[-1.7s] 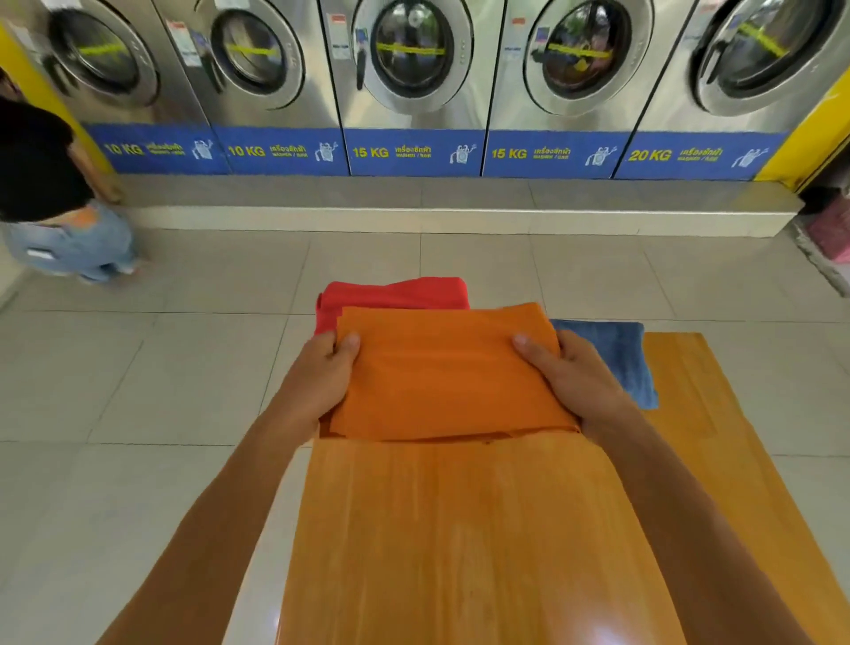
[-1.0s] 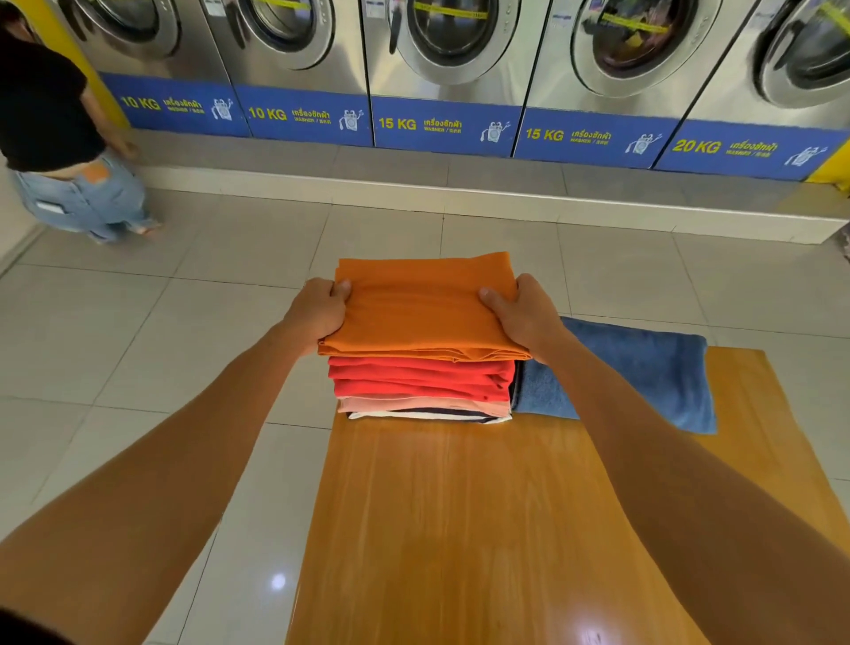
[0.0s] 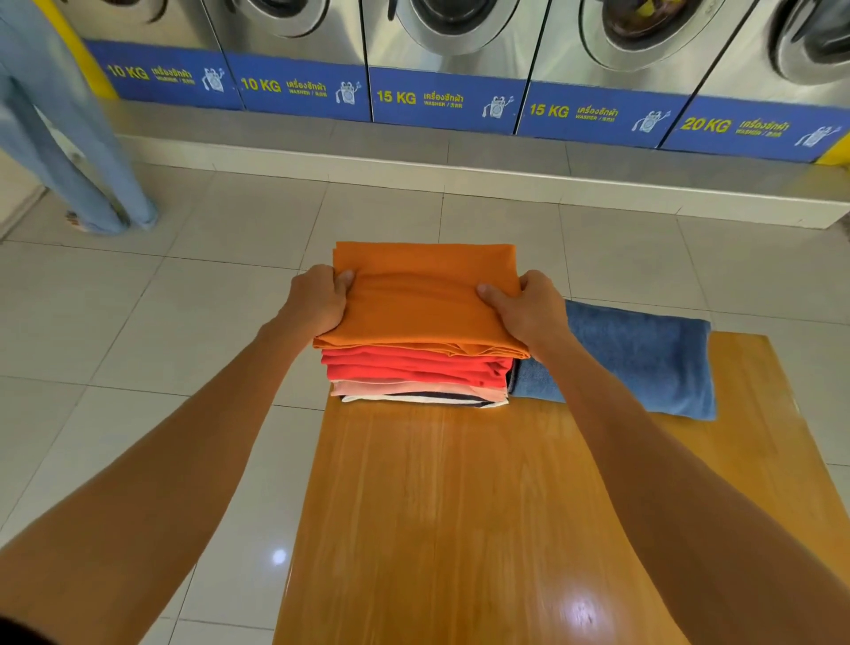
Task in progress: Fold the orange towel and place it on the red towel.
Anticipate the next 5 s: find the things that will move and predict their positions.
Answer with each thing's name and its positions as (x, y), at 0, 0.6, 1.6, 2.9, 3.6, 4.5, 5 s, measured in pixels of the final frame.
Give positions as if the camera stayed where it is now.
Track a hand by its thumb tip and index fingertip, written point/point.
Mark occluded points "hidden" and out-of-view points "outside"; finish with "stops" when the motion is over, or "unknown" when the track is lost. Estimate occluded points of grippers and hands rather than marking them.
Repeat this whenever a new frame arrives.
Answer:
left hand: (351, 269)/(337, 289) (407, 282)/(388, 248) (329, 247)/(325, 260) (391, 294)/(380, 258) (465, 284)/(447, 245) (390, 274)/(375, 246) (389, 288)/(374, 254)
right hand: (480, 282)/(510, 288) (439, 282)/(460, 251) (345, 309)/(385, 250) (486, 291)/(501, 263) (528, 331)/(527, 371) (452, 281)/(474, 254) (454, 298)/(484, 268)

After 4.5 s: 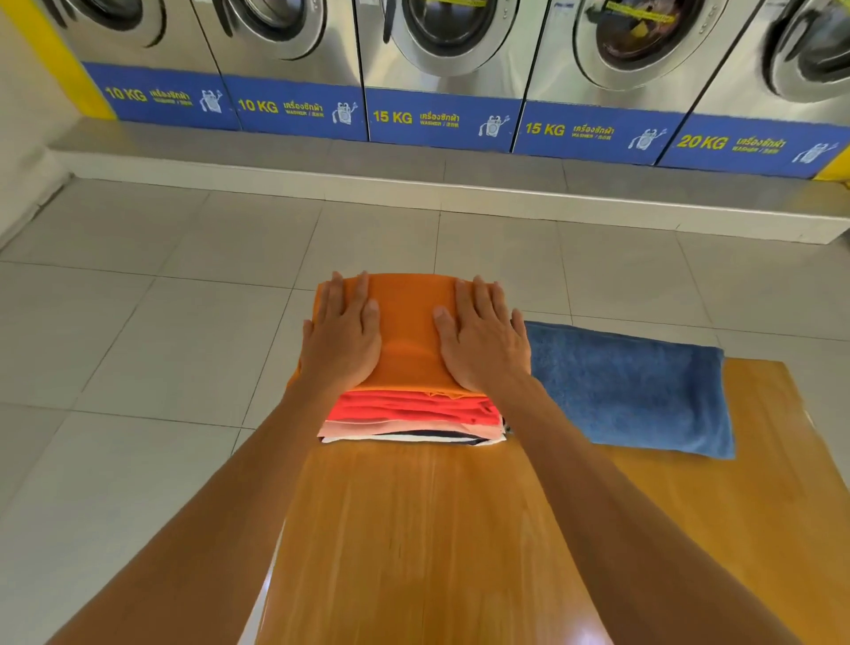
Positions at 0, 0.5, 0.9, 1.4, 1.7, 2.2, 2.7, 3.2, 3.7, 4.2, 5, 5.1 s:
left hand: (375, 302)/(360, 270) (374, 316)/(359, 279) (379, 320)/(361, 281) (401, 306)/(395, 273) (375, 307)/(356, 270) (391, 277)/(387, 260) (437, 314)/(430, 281) (380, 305)/(369, 270) (329, 263)/(319, 272) (328, 304)/(307, 324) (283, 295)/(296, 288) (366, 295)/(374, 271)
right hand: (443, 309)/(467, 278) (445, 326)/(478, 293) (443, 327)/(472, 293) (395, 324)/(412, 273) (398, 312)/(414, 274) (381, 399)/(418, 361) (444, 294)/(445, 270) (426, 313)/(447, 276) (352, 329)/(376, 280) (345, 330)/(378, 276) (491, 336)/(510, 328) (512, 350)/(523, 362)

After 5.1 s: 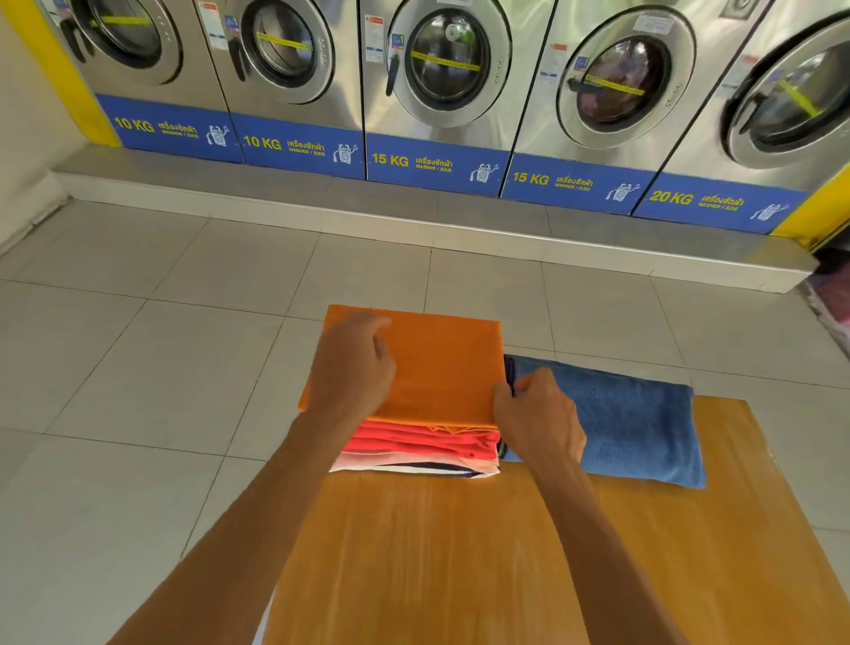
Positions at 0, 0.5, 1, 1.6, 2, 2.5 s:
left hand: (380, 328)/(387, 307) (455, 370)/(433, 325) (450, 364)/(430, 330) (372, 324)/(357, 292) (388, 350)/(380, 315) (341, 346)/(325, 323)
right hand: (508, 381)/(517, 393) (492, 408)/(502, 435) (525, 332)/(517, 346) (416, 340)/(429, 308) (449, 353)/(469, 322) (502, 380)/(516, 354)

